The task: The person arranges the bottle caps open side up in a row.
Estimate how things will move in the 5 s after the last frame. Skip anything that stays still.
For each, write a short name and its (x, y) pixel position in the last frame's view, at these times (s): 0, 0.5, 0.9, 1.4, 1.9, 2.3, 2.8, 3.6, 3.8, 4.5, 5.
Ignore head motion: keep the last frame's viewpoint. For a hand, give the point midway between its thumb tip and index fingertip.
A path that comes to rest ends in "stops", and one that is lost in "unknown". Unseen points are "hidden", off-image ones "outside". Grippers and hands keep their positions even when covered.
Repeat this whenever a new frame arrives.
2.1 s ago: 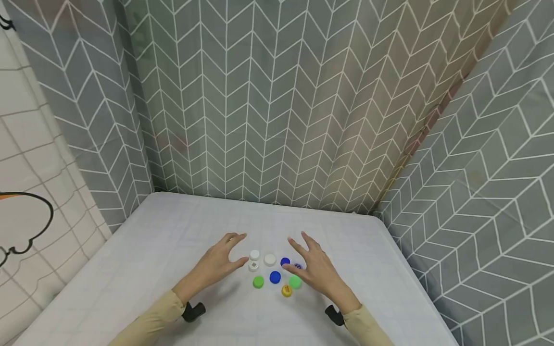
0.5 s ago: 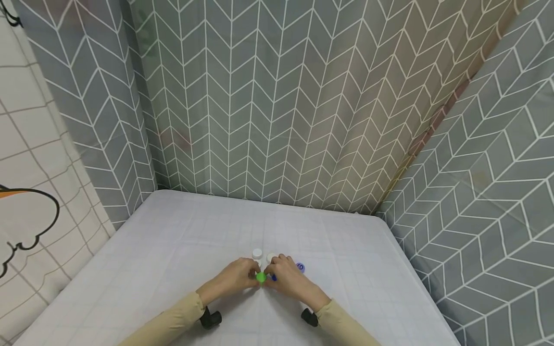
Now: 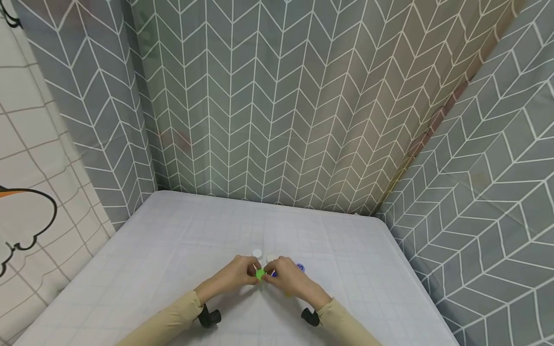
green bottle cap: (260, 274) (260, 268) (264, 264) (260, 267) (259, 267) (254, 287) (254, 307) (252, 312) stops
left hand: (258, 281) (257, 275) (260, 269) (257, 270) (255, 274) (248, 294) (248, 315) (249, 319) (249, 311) (248, 266) (247, 263)
right hand: (259, 279) (258, 273) (260, 269) (258, 270) (257, 274) (254, 293) (253, 314) (252, 318) (252, 309) (266, 262) (261, 262)

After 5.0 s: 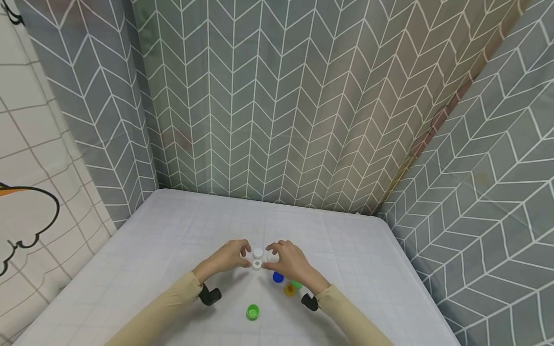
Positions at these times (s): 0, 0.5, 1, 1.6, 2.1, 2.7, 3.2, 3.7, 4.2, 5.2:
white bottle cap with printed mark: (257, 264) (257, 264) (257, 264) (260, 261) (265, 259) (269, 262) (271, 255) (271, 258) (270, 255) (271, 260)
left hand: (248, 262) (249, 267) (253, 270) (256, 269) (261, 265) (266, 267) (267, 260) (267, 261) (267, 260) (267, 265)

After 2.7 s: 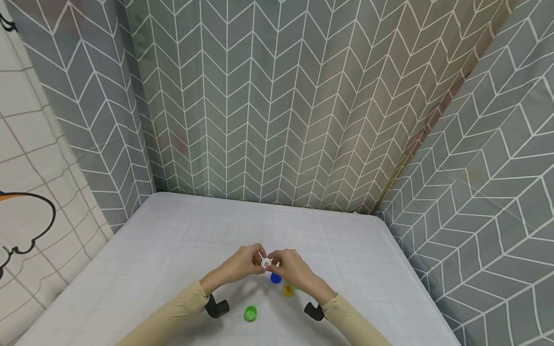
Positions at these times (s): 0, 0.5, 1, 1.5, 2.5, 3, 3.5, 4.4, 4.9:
white bottle cap with printed mark: (266, 262) (268, 255) (267, 258) (266, 255) (268, 261) (270, 263) (273, 272) (271, 309) (270, 311)
left hand: (263, 268) (264, 260) (264, 261) (264, 260) (264, 266) (267, 267) (269, 278) (266, 315) (266, 318)
right hand: (264, 267) (267, 259) (264, 262) (265, 260) (265, 267) (269, 268) (271, 279) (269, 315) (269, 318)

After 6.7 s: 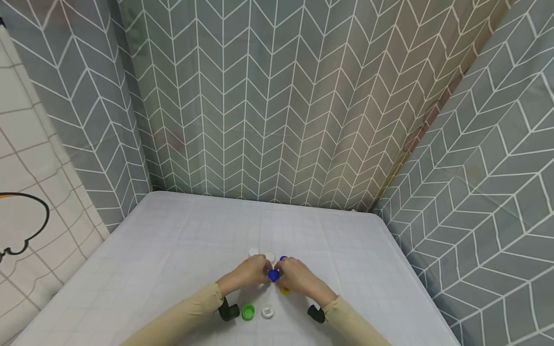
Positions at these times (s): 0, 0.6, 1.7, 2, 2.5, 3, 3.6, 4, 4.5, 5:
large blue bottle cap: (274, 275) (273, 275) (276, 263) (277, 263) (277, 260) (277, 261) (277, 261) (281, 268) (286, 296) (285, 307)
left hand: (268, 282) (268, 282) (274, 269) (274, 269) (274, 266) (273, 264) (274, 265) (278, 275) (282, 304) (282, 317)
right hand: (274, 281) (273, 282) (273, 268) (274, 269) (275, 266) (274, 265) (274, 267) (279, 274) (284, 303) (283, 315)

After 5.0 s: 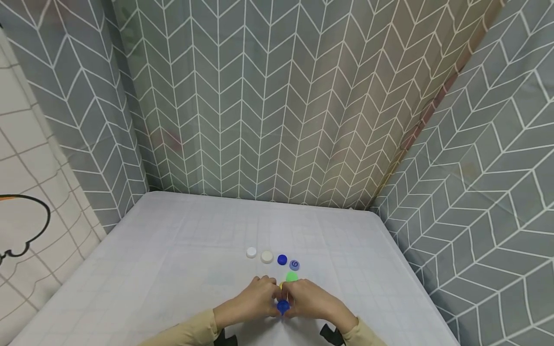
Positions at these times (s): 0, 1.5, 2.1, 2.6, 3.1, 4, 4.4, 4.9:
yellow bottle cap: (281, 285) (281, 285) (281, 285) (284, 287) (282, 285) (282, 270) (282, 265) (287, 261)
left hand: (280, 316) (279, 277) (279, 289) (280, 292) (279, 291) (279, 276) (280, 270) (285, 267)
right hand: (281, 314) (290, 277) (285, 285) (285, 289) (281, 290) (280, 276) (281, 268) (284, 266)

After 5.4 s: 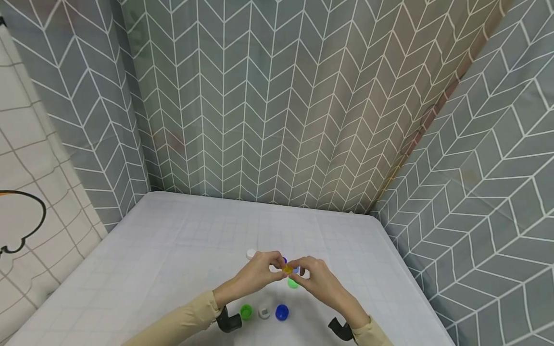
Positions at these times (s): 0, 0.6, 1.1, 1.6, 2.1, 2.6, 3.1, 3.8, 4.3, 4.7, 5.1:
yellow bottle cap: (288, 269) (294, 271) (300, 285) (301, 298) (301, 311) stops
left hand: (285, 275) (292, 276) (297, 293) (299, 308) (297, 321) (299, 312) (290, 282) stops
right hand: (286, 275) (293, 277) (299, 291) (299, 306) (299, 319) (296, 311) (299, 277) (296, 281) (293, 286) stops

